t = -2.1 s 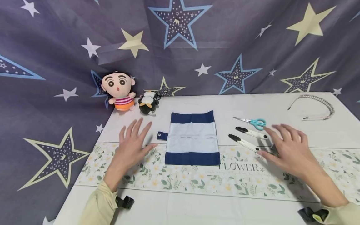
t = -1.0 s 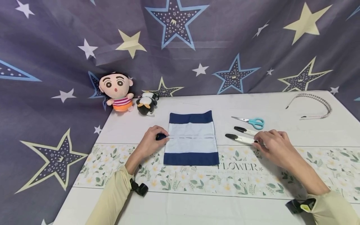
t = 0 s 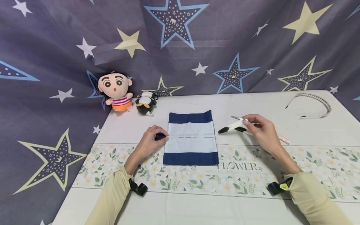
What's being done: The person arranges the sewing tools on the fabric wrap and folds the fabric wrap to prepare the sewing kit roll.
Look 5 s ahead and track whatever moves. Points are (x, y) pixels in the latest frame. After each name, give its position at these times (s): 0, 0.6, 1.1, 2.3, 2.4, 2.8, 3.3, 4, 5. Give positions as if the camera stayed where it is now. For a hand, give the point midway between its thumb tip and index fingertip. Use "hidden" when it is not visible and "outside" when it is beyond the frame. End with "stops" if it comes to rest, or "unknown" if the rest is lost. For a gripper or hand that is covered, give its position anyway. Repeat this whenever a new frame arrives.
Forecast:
white fabric marker with black cap: (233, 126) (219, 121) (208, 123) (194, 123) (193, 123) (190, 126) (189, 129) (187, 135) (188, 139)
right hand: (240, 120) (225, 114) (212, 113) (194, 111) (193, 112) (189, 114) (186, 116) (183, 123) (184, 127)

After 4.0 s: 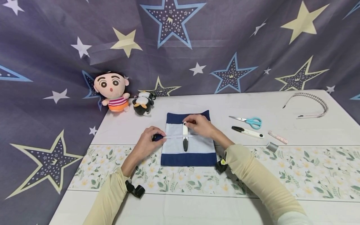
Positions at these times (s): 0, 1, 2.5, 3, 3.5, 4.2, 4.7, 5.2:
right hand: (181, 123) (182, 128) (233, 121) (252, 129) (254, 134) (254, 136) (255, 136) (254, 132)

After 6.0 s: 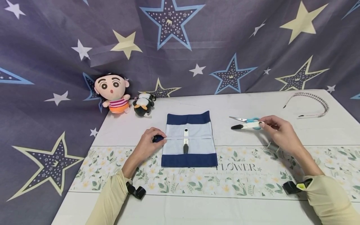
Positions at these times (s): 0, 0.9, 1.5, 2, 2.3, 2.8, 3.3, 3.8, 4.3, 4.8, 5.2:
white fabric marker with black cap: (247, 126) (246, 122) (240, 120) (235, 118) (228, 117) (211, 116) (196, 118) (188, 121) (184, 124) stops
left hand: (163, 139) (164, 139) (170, 139) (173, 139) stops
right hand: (256, 122) (253, 116) (248, 113) (243, 111) (235, 110) (217, 108) (201, 109) (190, 111) (184, 111) (182, 111) (180, 112)

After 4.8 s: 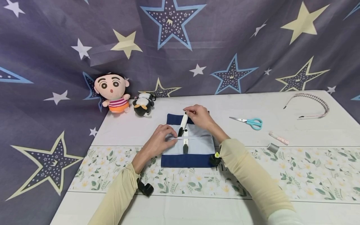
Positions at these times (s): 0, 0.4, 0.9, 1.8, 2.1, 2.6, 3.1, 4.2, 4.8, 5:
white fabric marker with black cap: (183, 124) (183, 125) (182, 128) (181, 129) (181, 130) (180, 132) (180, 134) (180, 139) stops
right hand: (182, 111) (180, 113) (179, 115) (179, 116) (178, 119) (176, 121) (176, 122) (174, 127) stops

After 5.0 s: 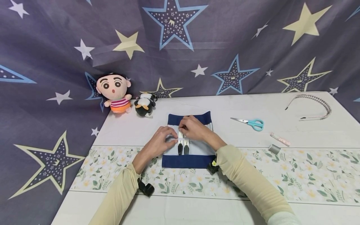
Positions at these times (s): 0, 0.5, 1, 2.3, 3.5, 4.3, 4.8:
right hand: (175, 129) (176, 130) (176, 131) (184, 125) (253, 120) stops

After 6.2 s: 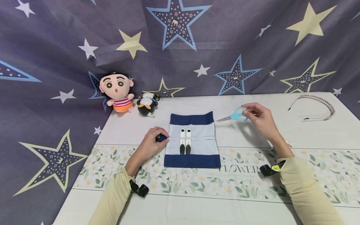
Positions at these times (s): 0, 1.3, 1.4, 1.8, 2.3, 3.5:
small scissors with turquoise handles: (232, 117) (205, 125) (203, 125) (201, 127) (200, 129) (197, 137)
right hand: (239, 109) (203, 112) (202, 113) (200, 114) (197, 116) (191, 124)

